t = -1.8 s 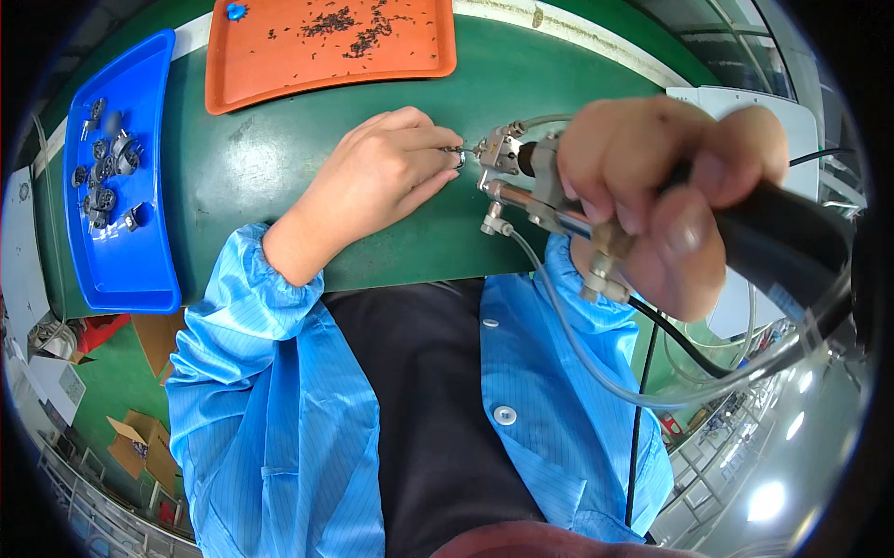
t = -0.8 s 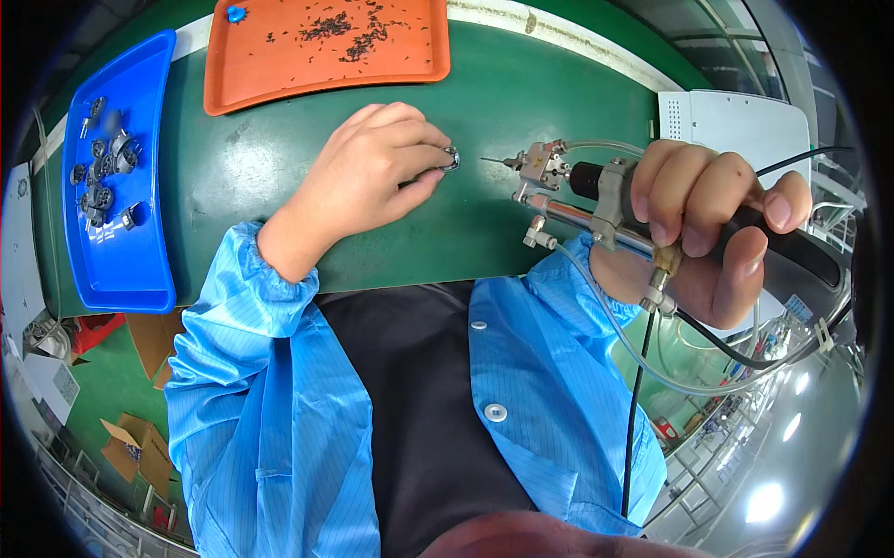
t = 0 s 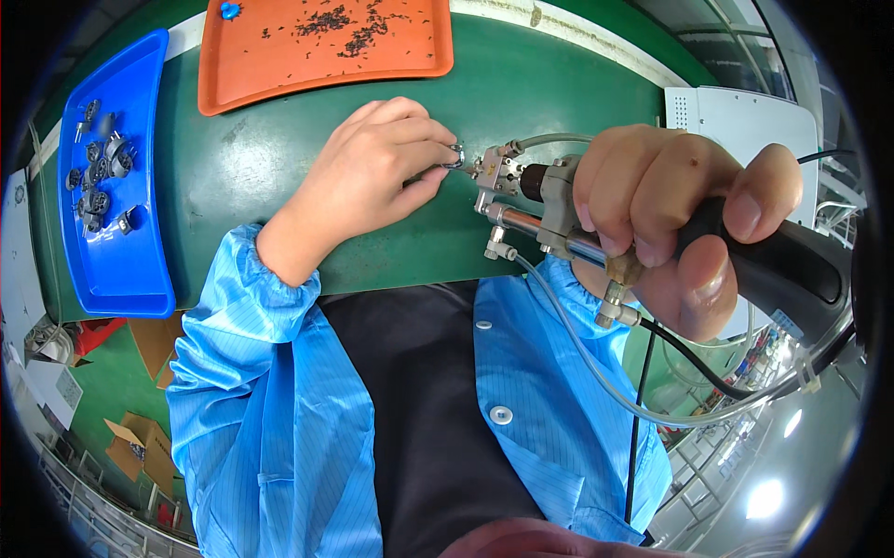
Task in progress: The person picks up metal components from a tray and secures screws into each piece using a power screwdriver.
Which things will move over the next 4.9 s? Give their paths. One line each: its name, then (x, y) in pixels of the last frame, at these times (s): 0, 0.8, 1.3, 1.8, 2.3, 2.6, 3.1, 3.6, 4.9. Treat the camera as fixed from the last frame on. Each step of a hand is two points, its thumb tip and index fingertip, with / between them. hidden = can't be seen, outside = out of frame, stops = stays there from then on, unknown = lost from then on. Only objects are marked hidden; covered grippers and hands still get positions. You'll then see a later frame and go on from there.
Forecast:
power screwdriver: (657, 216) (735, 291) (742, 271) (743, 273) (732, 240) (720, 247) (695, 229) (707, 219) (696, 272)
small black and metal component: (453, 155) (330, 131) hidden hidden hidden hidden hidden hidden hidden
small black and metal component: hidden hidden hidden hidden (453, 160) (462, 164) (461, 163) (460, 161) (493, 175)
left hand: (436, 169)/(447, 156) (319, 158)/(320, 146) (160, 23)/(160, 5) outside (442, 179)/(452, 167) (450, 183)/(460, 168) (447, 181)/(456, 167) (453, 177)/(457, 166) (477, 183)/(486, 162)
right hand: (708, 301)/(757, 225) (771, 305)/(793, 278) (766, 291)/(810, 246) (737, 268)/(783, 233) (773, 275)/(796, 239) (743, 292)/(773, 243) (716, 267)/(754, 217) (634, 177)/(706, 160) (740, 337)/(790, 295)

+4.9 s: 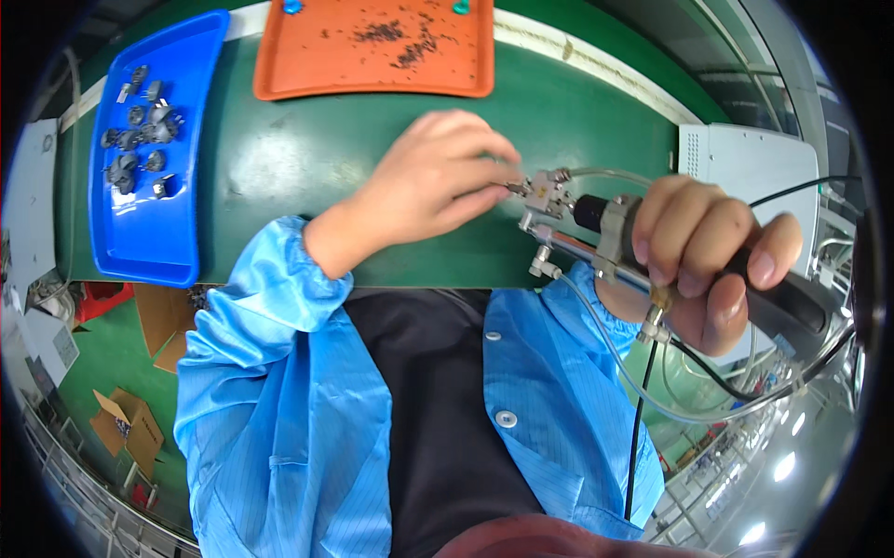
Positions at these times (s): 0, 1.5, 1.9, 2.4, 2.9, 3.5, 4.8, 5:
power screwdriver: (684, 254) (716, 235) (698, 229) (668, 217) (682, 244) (729, 246) (736, 237) (736, 239)
small black and metal component: (511, 187) (476, 166) (478, 167) (474, 165) (488, 168) (188, 116) hidden hidden
small black and metal component: hidden hidden hidden hidden hidden hidden (479, 187) (472, 169)
left hand: (496, 193)/(506, 175) (464, 184)/(474, 170) (462, 179)/(470, 168) (460, 177)/(471, 164) (468, 176)/(477, 166) (213, 142)/(210, 127) (474, 191)/(468, 176) (461, 184)/(464, 171)
right hand: (726, 307)/(767, 268) (752, 257)/(789, 227) (697, 267)/(739, 228) (673, 255)/(718, 217) (619, 251)/(687, 223) (743, 259)/(763, 248) (724, 234)/(742, 207) (746, 232)/(768, 205)

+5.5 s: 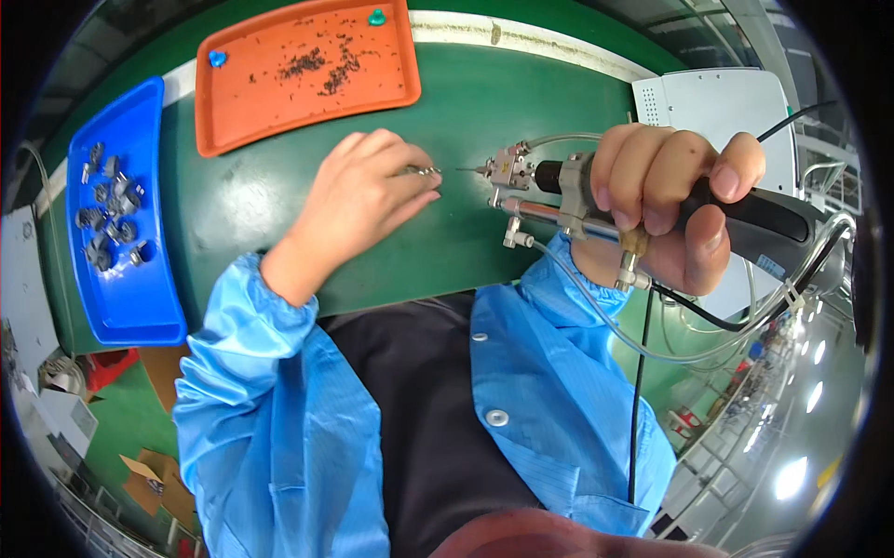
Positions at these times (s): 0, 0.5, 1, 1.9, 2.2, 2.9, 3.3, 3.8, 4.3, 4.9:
power screwdriver: (657, 198) (644, 194) (630, 183) (612, 177) (642, 197) (650, 191) (600, 189) (591, 192) (596, 142) (700, 215)
small black and metal component: (426, 173) (435, 173) (437, 171) (438, 172) (436, 174) (439, 172) (437, 173) (435, 176) (425, 168) (125, 196)
left hand: (428, 198)/(431, 185) (427, 192)/(431, 181) (430, 192)/(429, 181) (431, 190)/(432, 178) (430, 192)/(432, 182) (426, 188)/(433, 174) (423, 190)/(429, 176) (422, 192)/(428, 178) (418, 188)/(419, 179) (144, 211)/(137, 201)
right hand: (710, 236)/(743, 179) (691, 243)/(702, 178) (683, 227)/(688, 167) (659, 194)/(672, 150) (636, 200)/(661, 164) (761, 243)/(766, 179) (704, 254)/(702, 175) (696, 269)/(695, 187) (585, 176)/(631, 117) (735, 225)/(774, 179)

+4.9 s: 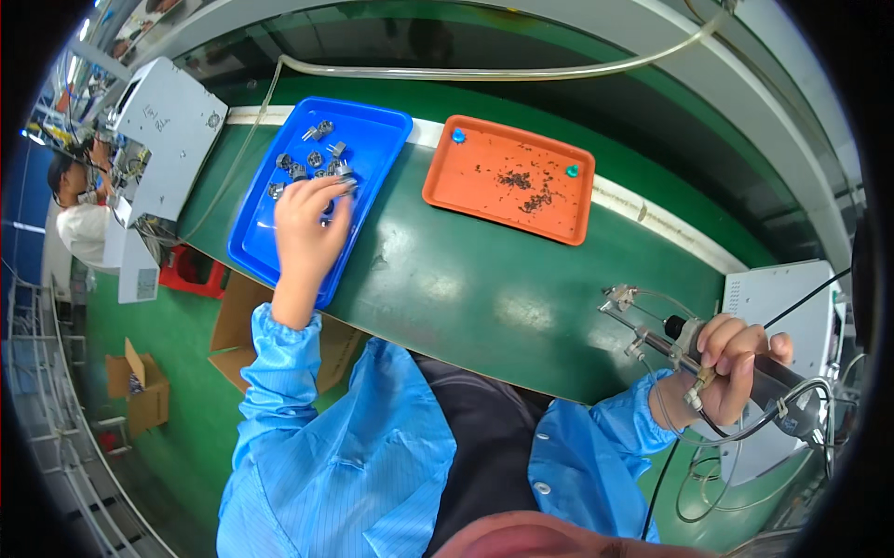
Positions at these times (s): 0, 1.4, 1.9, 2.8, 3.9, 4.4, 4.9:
power screwdriver: (726, 360) (739, 330) (763, 319) (787, 324) (806, 290) (813, 311) (784, 325)
small black and metal component: hidden hidden hidden hidden (317, 87) (386, 98) (556, 300)
left hand: (352, 204)/(352, 193) (569, 325)/(565, 322) (562, 326)/(565, 324) (569, 320)/(567, 315) (319, 94)/(314, 77) (396, 104)/(382, 93) (558, 317)/(552, 294)
right hand: (747, 367)/(781, 336) (754, 354)/(782, 353) (750, 328)/(779, 327) (842, 335)/(857, 310) (820, 287)/(827, 264) (823, 276)/(827, 262) (821, 324)/(818, 288)

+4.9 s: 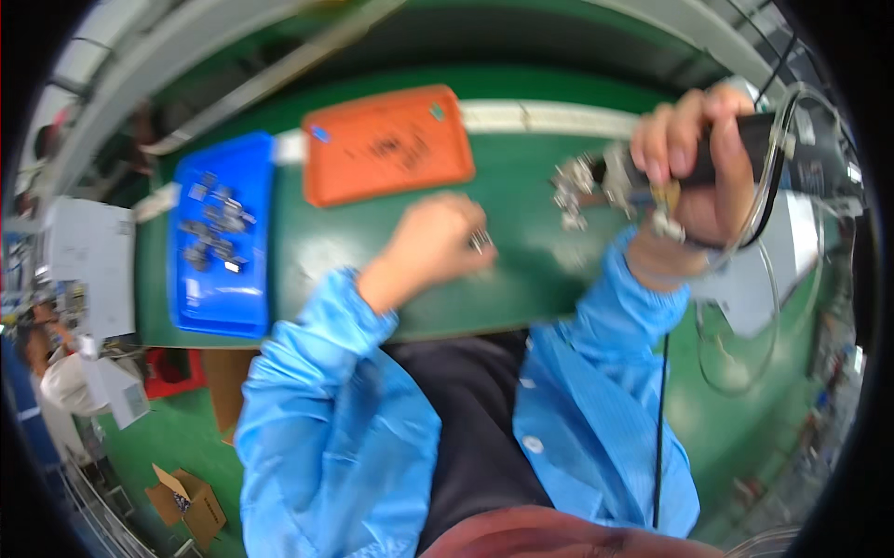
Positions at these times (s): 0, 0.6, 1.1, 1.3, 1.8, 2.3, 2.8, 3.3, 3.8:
power screwdriver: (698, 156) (615, 198) (596, 193) (592, 194) (585, 170) (643, 199) (586, 201) (577, 204) (572, 213)
small black and metal component: (479, 240) (495, 237) (497, 234) (497, 234) (490, 234) (497, 232) (496, 230) (503, 232) (504, 236)
left hand: (488, 254)/(473, 236) (489, 250)/(481, 237) (490, 248)/(492, 235) (491, 247)/(491, 236) (491, 246)/(487, 237) (486, 245)/(492, 235) (487, 240)/(492, 231) (490, 242)/(496, 232) (495, 244)/(491, 241)
right hand: (744, 137)/(719, 101) (672, 209)/(641, 171) (657, 216)/(622, 173) (651, 220)/(617, 177) (597, 154)/(585, 148) (712, 200)/(688, 146) (672, 217)/(626, 170) (641, 226)/(609, 179) (570, 223)/(586, 197)

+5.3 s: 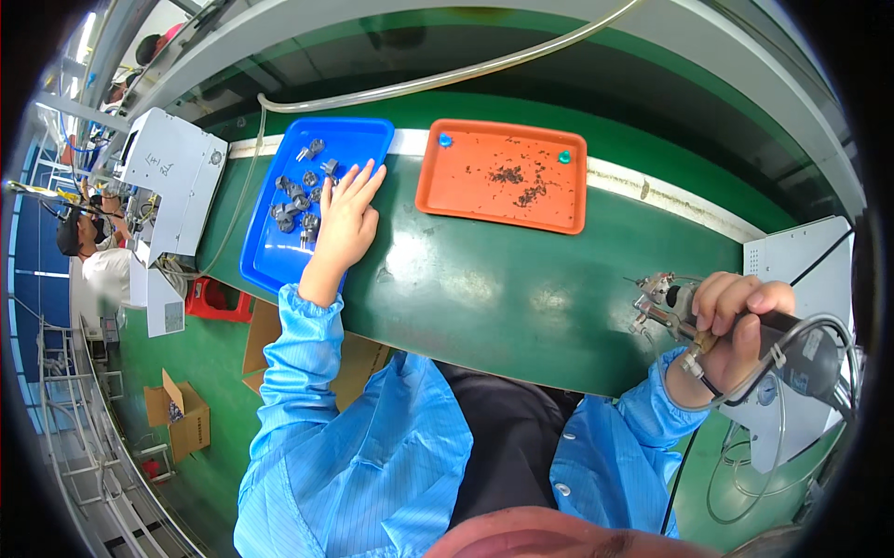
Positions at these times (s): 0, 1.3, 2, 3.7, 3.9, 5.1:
power screwdriver: (740, 324) (762, 323) (734, 310) (750, 257) (747, 264) (746, 318)
left hand: (366, 211)/(384, 171) (529, 216)/(504, 167) (543, 214)/(537, 173) (569, 196)/(557, 156) (504, 209)/(480, 170) (324, 111)/(336, 86)
right hand: (750, 330)/(758, 300) (753, 310)/(757, 287) (756, 334)/(765, 300) (716, 249)/(731, 243) (712, 248)/(725, 227) (720, 294)/(734, 281)

